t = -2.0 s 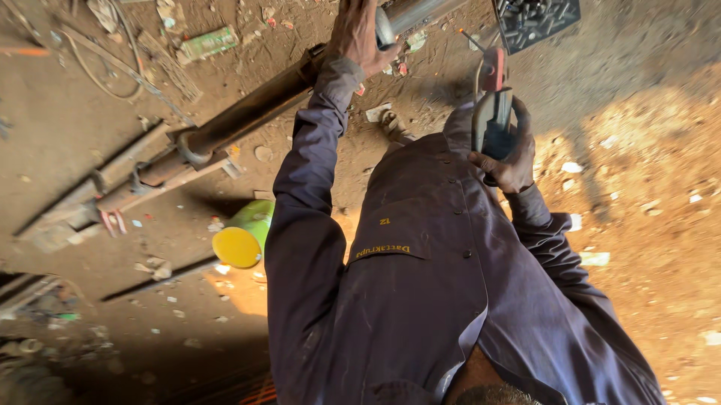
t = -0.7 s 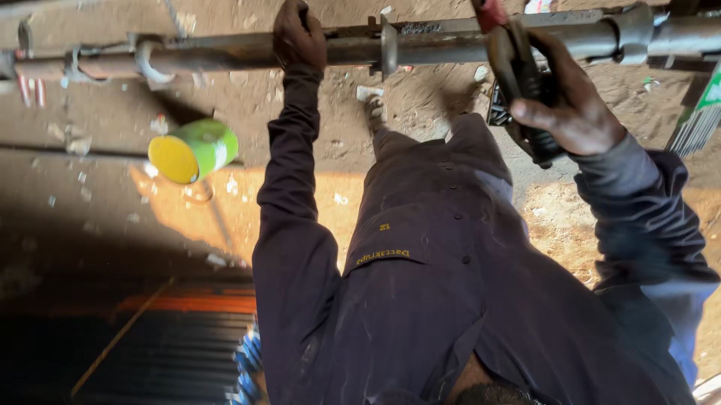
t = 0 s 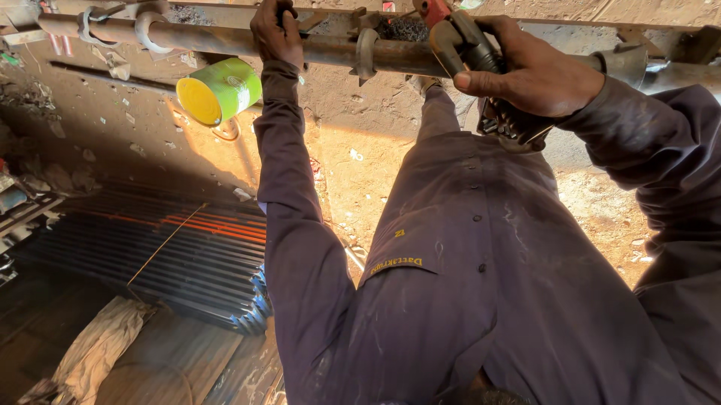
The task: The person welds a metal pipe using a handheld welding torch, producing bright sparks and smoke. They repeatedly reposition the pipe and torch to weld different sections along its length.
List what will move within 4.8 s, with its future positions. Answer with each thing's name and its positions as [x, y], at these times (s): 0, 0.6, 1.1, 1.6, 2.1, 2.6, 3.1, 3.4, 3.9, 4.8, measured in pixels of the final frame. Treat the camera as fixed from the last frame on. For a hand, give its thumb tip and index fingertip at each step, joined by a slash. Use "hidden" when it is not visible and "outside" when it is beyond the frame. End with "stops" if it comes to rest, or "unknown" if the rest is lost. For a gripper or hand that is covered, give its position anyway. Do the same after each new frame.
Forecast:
red and black welding electrode holder: [473, 56] [463, 56] [457, 57] [457, 58] [458, 56] [469, 57] [468, 55] [464, 54] [465, 53] [520, 158]
left hand: [285, 11]/[287, 12] [282, 13]/[280, 20] [290, 17]/[282, 28] [293, 17]/[285, 28] [293, 16]/[284, 22] [288, 16]/[284, 24] [290, 11]/[285, 22] [293, 9]/[285, 16] [291, 9]/[277, 10] outside
right hand: [461, 87]/[474, 24] [454, 88]/[453, 26] [448, 89]/[457, 33] [449, 90]/[460, 37] [450, 88]/[460, 38] [459, 91]/[466, 24] [456, 88]/[467, 24] [455, 88]/[476, 30] [455, 93]/[471, 23] [496, 214]/[549, 148]

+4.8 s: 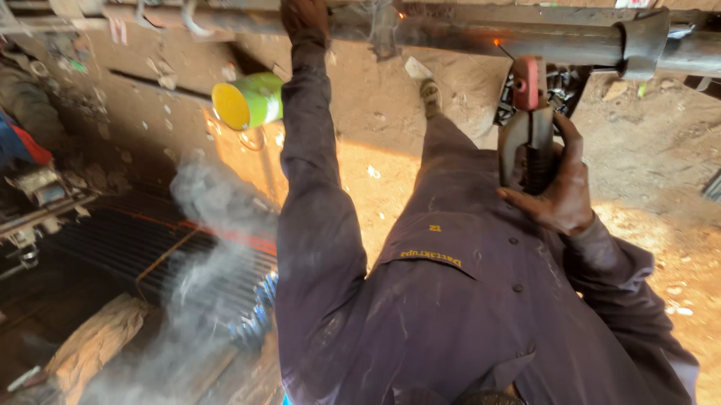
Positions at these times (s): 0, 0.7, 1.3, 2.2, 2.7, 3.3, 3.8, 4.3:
red and black welding electrode holder: [528, 129] [432, 129] [410, 104] [400, 103] stops
long steel pipe with collars: [384, 29] [384, 29] [389, 24] [374, 42] stops
left hand: outside outside outside [323, 5]/outside [319, 10]/outside stops
right hand: [502, 191]/[558, 117] [402, 170]/[450, 124] [380, 144]/[432, 97] [373, 140]/[417, 95] [373, 143]/[418, 95] [371, 142]/[414, 94] [369, 143]/[407, 95] [373, 140]/[415, 92]

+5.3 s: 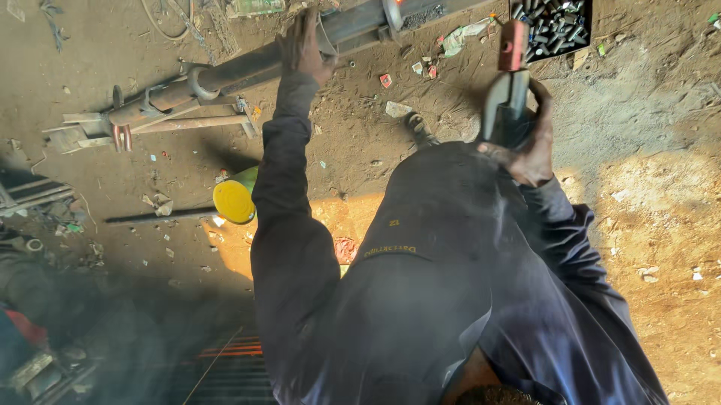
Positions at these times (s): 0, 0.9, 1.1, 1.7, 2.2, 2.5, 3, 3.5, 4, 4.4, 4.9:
red and black welding electrode holder: [507, 96] [713, 113] [709, 102] [719, 105] [707, 109] [706, 111] [710, 109] [687, 101] [612, 90] [548, 113] [533, 106]
small metal bushings: hidden hidden hidden hidden hidden hidden hidden [506, 35] [326, 36] [338, 18] [348, 20]
left hand: [330, 55]/[309, 6] [433, 73]/[427, 59] [511, 70]/[514, 59] [531, 51]/[547, 23] [540, 42]/[554, 15] [541, 42]/[552, 15] [539, 35]/[544, 24] [501, 40]/[501, 35] [319, 33]/[295, 19] [320, 11]/[315, 2] [330, 20]/[318, 1]
right hand: [477, 147]/[530, 83] [666, 153]/outside [664, 144]/outside [676, 143]/outside [665, 146]/outside [666, 148]/outside [670, 146]/outside [652, 142]/[708, 98] [577, 136]/[637, 82] [512, 153]/[572, 110] [499, 147]/[561, 103]

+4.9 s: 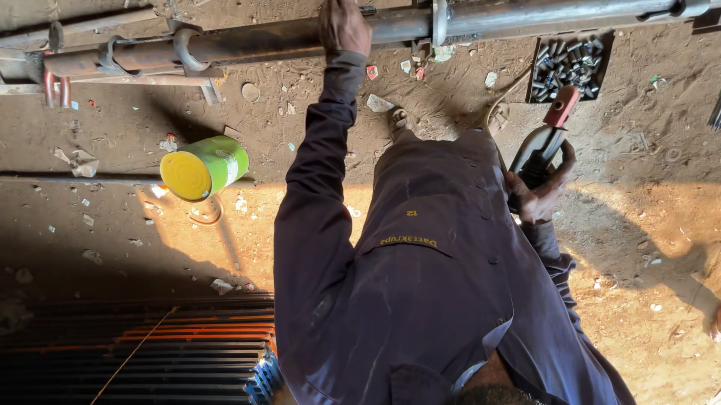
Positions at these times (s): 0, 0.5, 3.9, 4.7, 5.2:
red and black welding electrode holder: [542, 144] [539, 151] [481, 122] [415, 64] [417, 64]
left hand: [347, 6]/outside [352, 11]/outside [332, 25]/[328, 23] [365, 179]/[358, 180] [361, 169]/[355, 170]
right hand: [506, 176]/[564, 145] [505, 177]/[559, 149] [461, 158]/[497, 104] [411, 114]/[427, 42] [411, 107]/[427, 39]

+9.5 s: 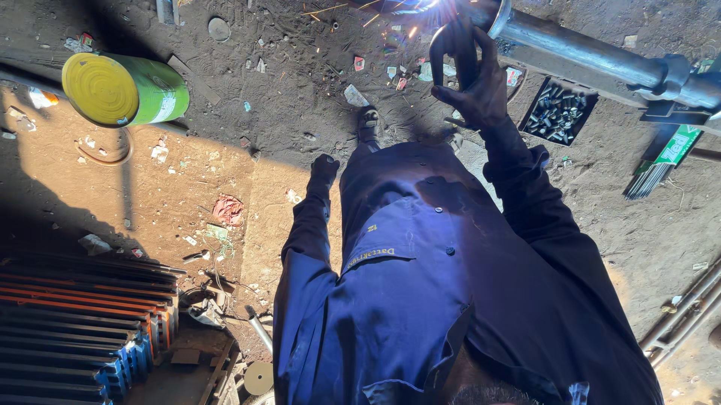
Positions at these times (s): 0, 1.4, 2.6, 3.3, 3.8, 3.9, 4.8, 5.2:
red and black welding electrode holder: [455, 47] [456, 32] [488, 57] [483, 131] [493, 201] [494, 212] [489, 258] [488, 286]
left hand: [343, 156]/[334, 154] [342, 151]/[332, 151] [346, 145]/[336, 143] [350, 140]/[340, 136] [371, 132]/[364, 125] [374, 131]/[368, 124] [538, 169]/[542, 166] [599, 173]/[604, 172]
right hand: [431, 91]/[472, 31] [436, 83]/[478, 15] [467, 102]/[514, 48] [456, 168]/[507, 124] [469, 226]/[508, 201] [470, 234]/[505, 211] [476, 263]/[491, 255] [478, 285]/[485, 281]

